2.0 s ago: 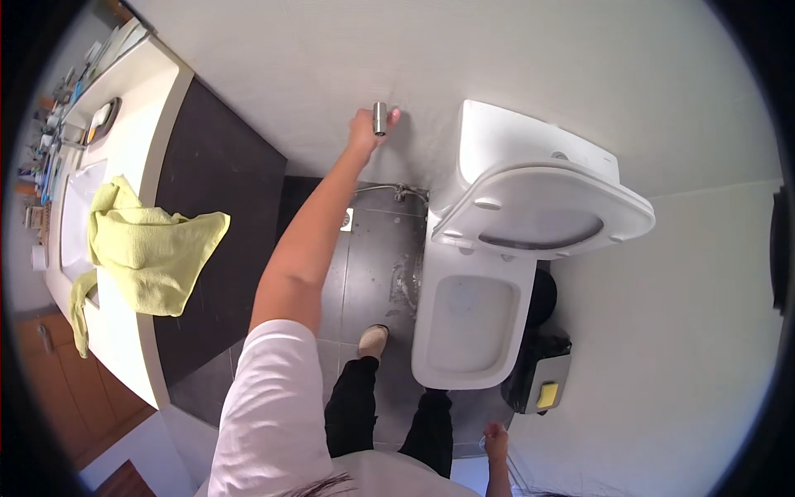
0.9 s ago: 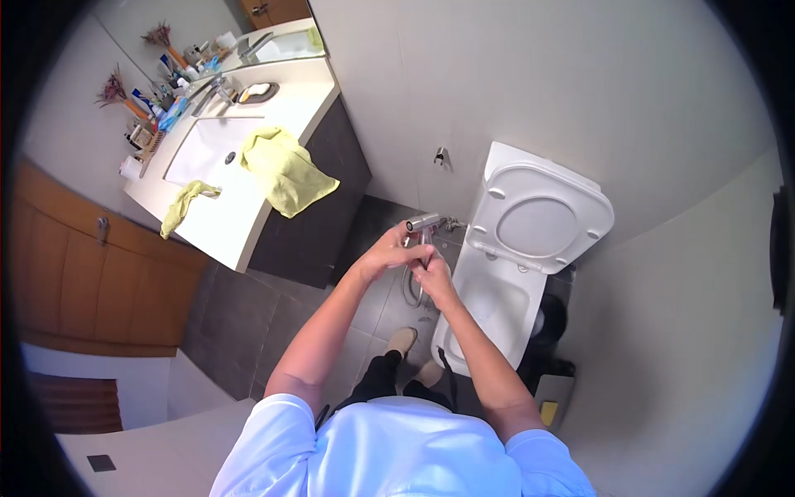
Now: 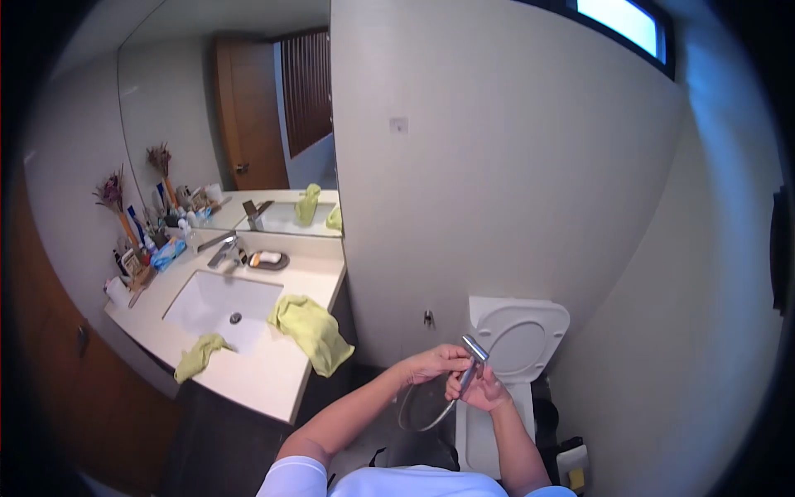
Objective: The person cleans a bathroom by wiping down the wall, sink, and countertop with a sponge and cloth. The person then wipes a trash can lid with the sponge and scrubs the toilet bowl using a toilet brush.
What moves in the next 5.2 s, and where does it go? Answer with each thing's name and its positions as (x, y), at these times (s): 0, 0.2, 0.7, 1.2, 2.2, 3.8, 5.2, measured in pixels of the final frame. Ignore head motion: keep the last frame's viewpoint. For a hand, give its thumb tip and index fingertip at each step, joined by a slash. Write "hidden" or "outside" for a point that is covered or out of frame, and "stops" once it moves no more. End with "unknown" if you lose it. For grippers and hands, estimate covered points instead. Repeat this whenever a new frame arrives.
chrome bidet sprayer: (475, 355) (450, 333) (458, 340) (440, 304) stops
small yellow-green cloth: (199, 357) (199, 357) (199, 357) (199, 357) (199, 357) (201, 342) (467, 369)
left hand: (470, 364)/(480, 363) (435, 344)/(442, 343) (339, 363)/(344, 363) (297, 344)/(303, 344) (304, 339)/(306, 344) (187, 337)/(186, 333) (443, 353)/(464, 360)
right hand: (496, 370)/(458, 376) (466, 347)/(441, 347) (440, 354)/(448, 348) (431, 317)/(439, 310) (425, 314)/(432, 311) (308, 328)/(297, 321) (493, 370)/(483, 363)

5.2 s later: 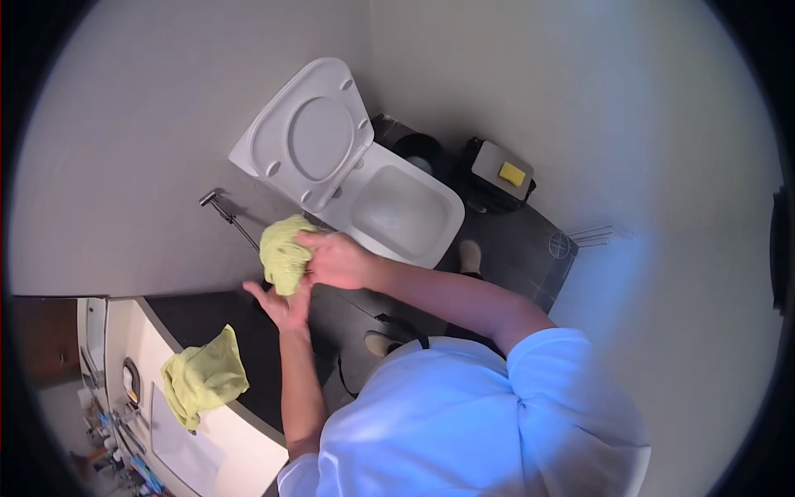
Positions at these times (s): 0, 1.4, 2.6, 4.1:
small yellow-green cloth: (286, 253) (443, 82) hidden (315, 46)
white toilet brush with dark grip: hidden (389, 100) (389, 100) (377, 121)
left hand: (247, 279)/(274, 245) (447, 92)/(446, 98) (439, 123)/(432, 125) (296, 52)/(284, 55)
right hand: (302, 234)/(285, 238) (433, 111)/(432, 108) (420, 142)/(416, 141) (383, 118)/(383, 119)

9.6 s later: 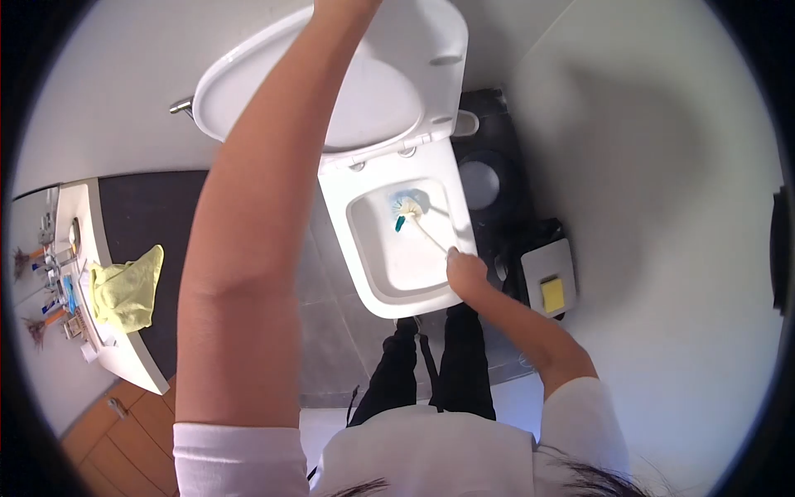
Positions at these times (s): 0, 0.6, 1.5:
white toilet brush with dark grip: (430, 235) (504, 210) (471, 100)
right hand: (457, 264)/(460, 265) (529, 266)/(531, 250) (525, 105)/(518, 112)

